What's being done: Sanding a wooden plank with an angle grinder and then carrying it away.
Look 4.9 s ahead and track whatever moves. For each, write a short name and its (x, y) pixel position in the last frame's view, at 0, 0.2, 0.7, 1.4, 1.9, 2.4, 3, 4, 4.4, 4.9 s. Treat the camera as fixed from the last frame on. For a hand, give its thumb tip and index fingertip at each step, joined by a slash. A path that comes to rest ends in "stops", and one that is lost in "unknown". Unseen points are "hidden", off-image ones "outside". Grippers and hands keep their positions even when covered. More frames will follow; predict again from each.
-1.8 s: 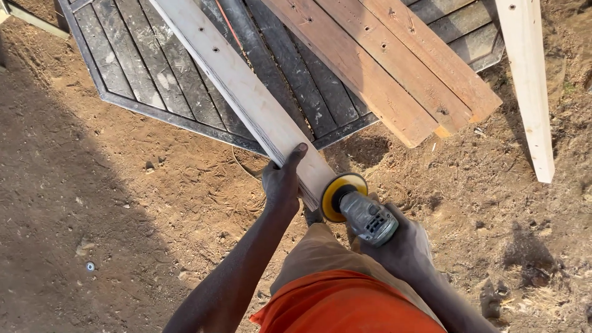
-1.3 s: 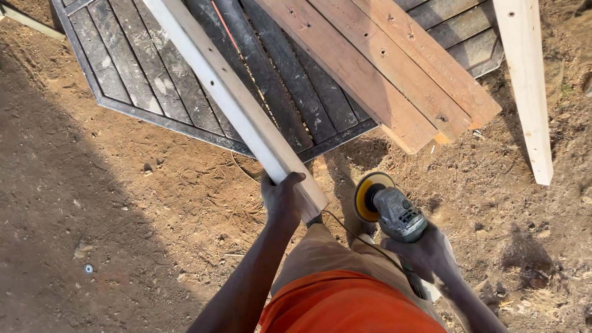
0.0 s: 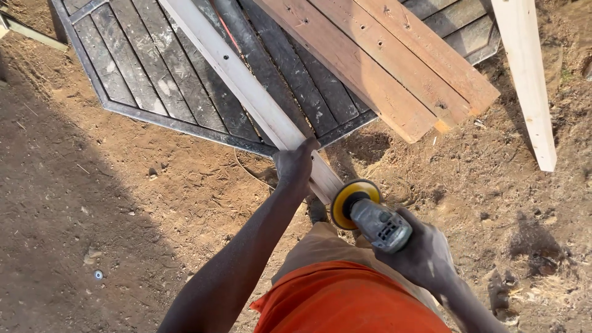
green angle grinder with yellow sanding disc: (379, 225) (390, 211) (396, 223) (376, 218) (370, 218) (372, 225) (361, 223) (372, 235) (371, 235) (351, 228)
long pale wooden plank: (245, 88) (244, 91) (247, 77) (248, 44) (242, 50) (240, 52) (242, 51) (214, 86) (221, 113) (240, 132)
left hand: (316, 141)/(296, 154) (312, 146)/(292, 156) (321, 124)/(313, 139) (334, 110)/(323, 121) (333, 110)/(311, 122) (331, 113)/(307, 126) (327, 113)/(319, 123) (285, 167)/(284, 159) (272, 180)/(281, 172) (252, 184)/(283, 173)
right hand: (377, 247)/(391, 224) (378, 235)/(394, 222) (375, 245)/(385, 226) (357, 239)/(367, 225) (351, 238)/(380, 215) (348, 243)/(366, 233) (344, 244)/(371, 211) (360, 255)/(369, 230) (369, 264)/(375, 223) (357, 255)/(365, 235)

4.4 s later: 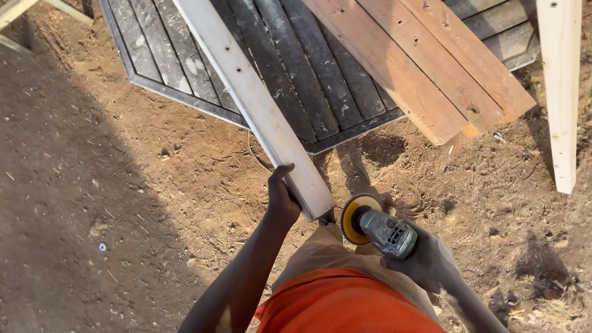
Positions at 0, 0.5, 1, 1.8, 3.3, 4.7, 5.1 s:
green angle grinder with yellow sanding disc: (387, 234) (368, 225) (343, 202) (357, 227) (283, 151) (382, 242) (355, 192)
long pale wooden plank: (250, 95) (251, 119) (244, 121) (235, 120) (237, 118) (229, 119) (228, 121)
left hand: (293, 168)/(301, 161) (270, 171)/(302, 164) (270, 189)/(302, 183) (265, 195)/(299, 186) (264, 208)/(304, 193) (261, 200)/(293, 193) (262, 203)/(295, 195)
right hand: (383, 263)/(392, 223) (373, 252)/(382, 233) (350, 226)/(359, 198) (374, 246)/(372, 222) (296, 174)/(300, 150) (392, 265)/(384, 250) (341, 204)/(345, 197)

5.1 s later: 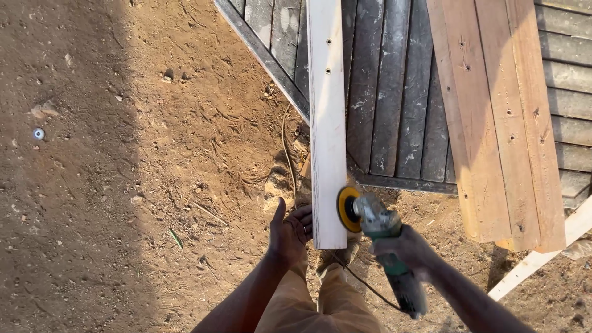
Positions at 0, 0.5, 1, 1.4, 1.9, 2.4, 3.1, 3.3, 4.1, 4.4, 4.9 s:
green angle grinder with yellow sanding disc: (388, 244) (372, 133) (390, 299) (430, 269) (482, 295) (500, 332) (495, 324) stops
long pale wooden plank: (328, 116) (327, 119) (338, 104) (373, 131) stops
left hand: (280, 200)/(316, 208) (279, 203)/(317, 207) (282, 202)/(313, 211) (371, 294)/(372, 291) outside/(444, 319) outside outside/(445, 331) outside/(443, 332) outside/(447, 332) outside outside/(444, 328)
right hand: (370, 249)/(372, 241) (357, 135)/(362, 128) (386, 329)/(397, 324) (416, 267)/(417, 256) (472, 273)/(463, 264) (495, 321)/(483, 310) (583, 300)/(530, 271) (582, 296)/(538, 275) (578, 300)/(534, 285) (579, 304)/(536, 284) (575, 300)/(545, 287)

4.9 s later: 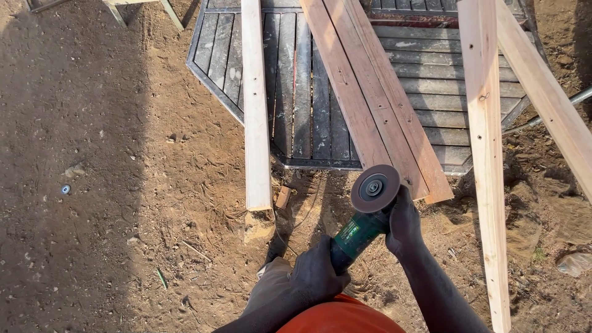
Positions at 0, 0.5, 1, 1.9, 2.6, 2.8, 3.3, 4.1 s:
green angle grinder with yellow sanding disc: (361, 227) (359, 223) (358, 220) (354, 208) (348, 197) (349, 195) (349, 199) (352, 204)
left hand: (347, 275)/(335, 245) (344, 272)/(331, 245) (345, 270)/(331, 241) (345, 259)/(329, 234) (346, 247)/(329, 224) (347, 246)/(330, 224) (348, 250)/(330, 226) (351, 254)/(332, 230)
right hand: (396, 185)/(383, 186) (394, 192)/(381, 180) (396, 182)/(384, 178) (379, 173)/(366, 167) (370, 158)/(363, 151) (370, 157)/(365, 150) (368, 163)/(361, 157) (371, 169)/(365, 161)

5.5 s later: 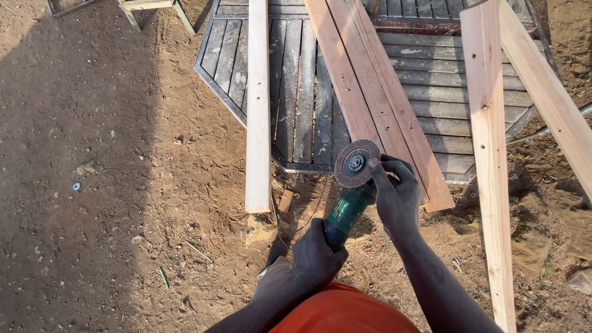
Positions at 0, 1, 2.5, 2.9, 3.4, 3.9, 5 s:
green angle grinder with yellow sanding disc: (349, 202) (329, 176) (299, 100) stops
long pale wooden plank: (258, 100) (258, 100) (258, 100) (258, 100) (262, 81) (328, 86) (328, 86)
left hand: (343, 252)/(327, 230) (330, 224)/(314, 213) (278, 175)/(271, 149) (283, 175)/(275, 156) (250, 187)/(244, 164) (142, 180)/(144, 166) (142, 61)/(149, 63)
right hand: (372, 161)/(372, 168) (305, 190)/(324, 186) (288, 107)/(311, 117) (283, 160)/(300, 147) (255, 172)/(270, 171) (154, 160)/(172, 161) (187, 61)/(202, 67)

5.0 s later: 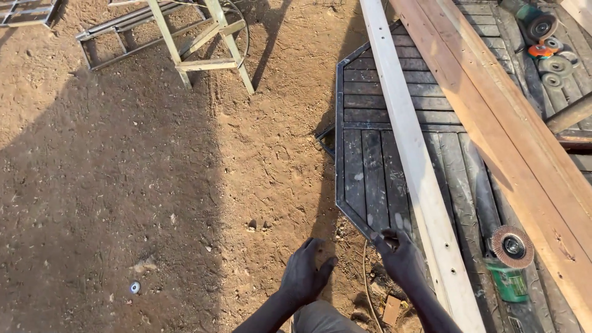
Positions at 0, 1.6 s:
long pale wooden plank: (413, 148) (358, 102)
left hand: (335, 258)/(327, 243) (350, 106)/(349, 117)
right hand: (375, 235)/(382, 232) (363, 175)/(395, 172)

